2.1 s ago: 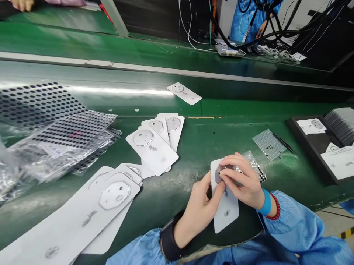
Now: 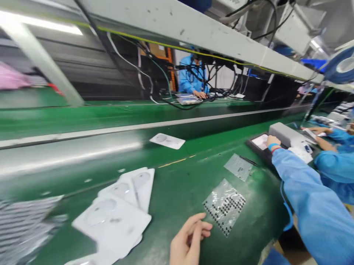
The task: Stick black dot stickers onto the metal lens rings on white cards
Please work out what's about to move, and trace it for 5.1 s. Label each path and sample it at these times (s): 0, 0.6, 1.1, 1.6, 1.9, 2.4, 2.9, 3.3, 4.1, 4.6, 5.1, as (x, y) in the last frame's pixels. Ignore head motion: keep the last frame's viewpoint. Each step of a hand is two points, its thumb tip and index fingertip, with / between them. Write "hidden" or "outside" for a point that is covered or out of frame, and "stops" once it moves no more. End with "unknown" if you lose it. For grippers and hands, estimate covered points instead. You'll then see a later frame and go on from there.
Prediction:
white card with metal lens ring: (167, 141) (168, 141) (169, 219) (178, 230) (188, 233) (188, 233) (188, 233) (181, 227) (191, 227) stops
clear sheet of black dot stickers: (225, 206) (225, 206) (225, 206) (206, 210) (196, 213) (198, 219) (201, 218) (210, 208) (216, 193) stops
left hand: (201, 219)/(203, 218) (196, 214)/(201, 217) (175, 211)/(154, 202) (185, 211)/(194, 209) (194, 209)/(201, 220) (197, 209)/(200, 224) (194, 211)/(196, 229) (181, 214)/(164, 199) (196, 223)/(197, 209) (193, 219)/(195, 212) (193, 222)/(195, 220)
right hand: (250, 132)/(249, 130) (173, 144)/(176, 140) (193, 213)/(186, 203) unknown

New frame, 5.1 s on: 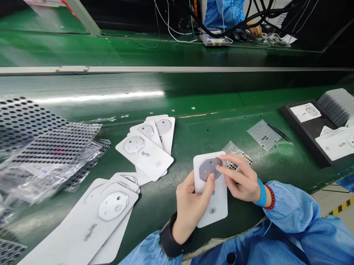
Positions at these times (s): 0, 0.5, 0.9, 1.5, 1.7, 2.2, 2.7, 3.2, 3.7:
white card with metal lens ring: (211, 188) (218, 181) (217, 182) (198, 181) (223, 193) (223, 193) (223, 193) (212, 181) (220, 192)
clear sheet of black dot stickers: (237, 157) (237, 157) (237, 157) (234, 160) (234, 160) (229, 161) (229, 162) (236, 160) (238, 158)
left hand: (212, 175)/(213, 173) (210, 177)/(211, 177) (212, 177)/(209, 177) (194, 161)/(193, 156) (214, 168)/(217, 175) (222, 172)/(225, 174) (219, 169)/(223, 175) (210, 166)/(206, 159) (218, 176)/(220, 173)
right hand: (228, 175)/(215, 169) (228, 172)/(218, 167) (226, 172)/(217, 170) (228, 166)/(225, 163) (228, 168)/(223, 165) (224, 169)/(219, 169) (222, 175)/(218, 175) (231, 160)/(228, 163) (219, 171)/(210, 173)

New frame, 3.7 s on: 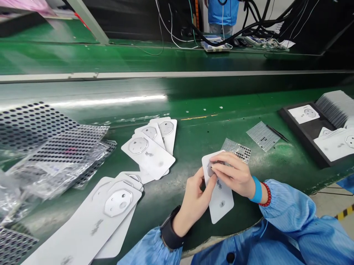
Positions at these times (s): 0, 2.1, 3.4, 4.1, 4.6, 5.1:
white card with metal lens ring: (218, 187) (308, 115) (305, 114) stops
white card with metal lens ring: (148, 155) (148, 155) (193, 163) (221, 179) stops
clear sheet of black dot stickers: (236, 153) (236, 153) (233, 158) (227, 162) (225, 163) (222, 161)
left hand: (218, 175)/(219, 173) (208, 167)/(210, 164) (191, 161)/(179, 141) (224, 171)/(225, 172) (220, 167)/(224, 175) (215, 165)/(219, 173)
right hand: (218, 170)/(209, 172) (318, 103)/(315, 111) (230, 168)/(226, 167) (227, 175)/(222, 175) (224, 173)/(219, 174) (225, 175)/(221, 178)

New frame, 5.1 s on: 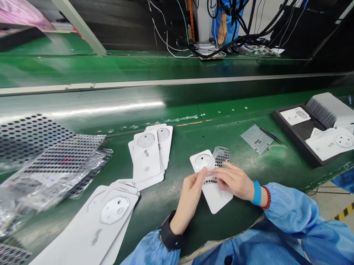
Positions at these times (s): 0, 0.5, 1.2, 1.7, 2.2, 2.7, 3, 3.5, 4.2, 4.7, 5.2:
white card with metal lens ring: (211, 182) (205, 180) (206, 184) (204, 188) (206, 188) (197, 180) (196, 178) (194, 177) (205, 183) (209, 188) (212, 195)
clear sheet of black dot stickers: (217, 165) (223, 152) stops
left hand: (209, 169)/(214, 177) (205, 172)/(205, 167) (206, 179)/(207, 171) (205, 174)/(200, 167) (207, 173)/(203, 166) (196, 166)/(194, 162) (194, 164)/(191, 160) (193, 164)/(191, 161) (195, 172)/(203, 169) (201, 177)/(211, 178) (198, 181)/(207, 181)
right hand: (220, 178)/(216, 182) (217, 168)/(214, 171) (215, 176)/(205, 176) (216, 178)/(202, 176) (217, 177)/(201, 176) (237, 118)/(238, 117) (237, 121)/(238, 120) (234, 122)/(236, 123) (209, 170)/(208, 173) (208, 169)/(202, 174) (217, 176)/(199, 178)

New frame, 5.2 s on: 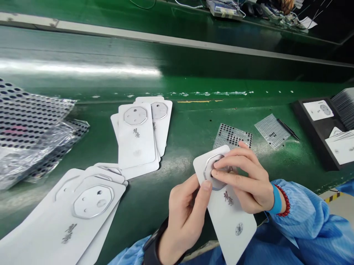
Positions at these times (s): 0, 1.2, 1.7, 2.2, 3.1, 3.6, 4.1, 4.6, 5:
white card with metal lens ring: (226, 200) (201, 183) (276, 138) (320, 111) stops
white card with metal lens ring: (137, 135) (137, 135) (137, 135) (141, 133) (173, 150) (217, 180) (216, 181) (212, 191) (213, 197)
right hand: (235, 178)/(211, 178) (220, 193)/(211, 172) unknown

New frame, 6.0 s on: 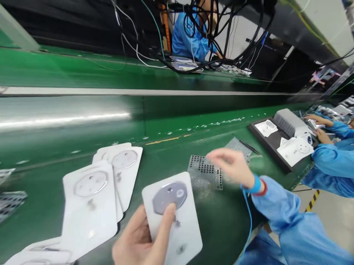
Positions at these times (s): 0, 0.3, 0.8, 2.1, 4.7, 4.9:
white card with metal lens ring: (173, 220) (168, 216) (172, 218) (189, 229) (270, 133) (270, 133)
left hand: (176, 201)/(167, 199) (170, 195)/(161, 191) (173, 197)/(167, 194) (178, 216)/(183, 227) unknown
right hand: (214, 157)/(212, 154) (231, 127)/(231, 127) (231, 128)/(232, 129) (182, 208)/(187, 184) (246, 155)/(245, 158) (248, 157)/(246, 159)

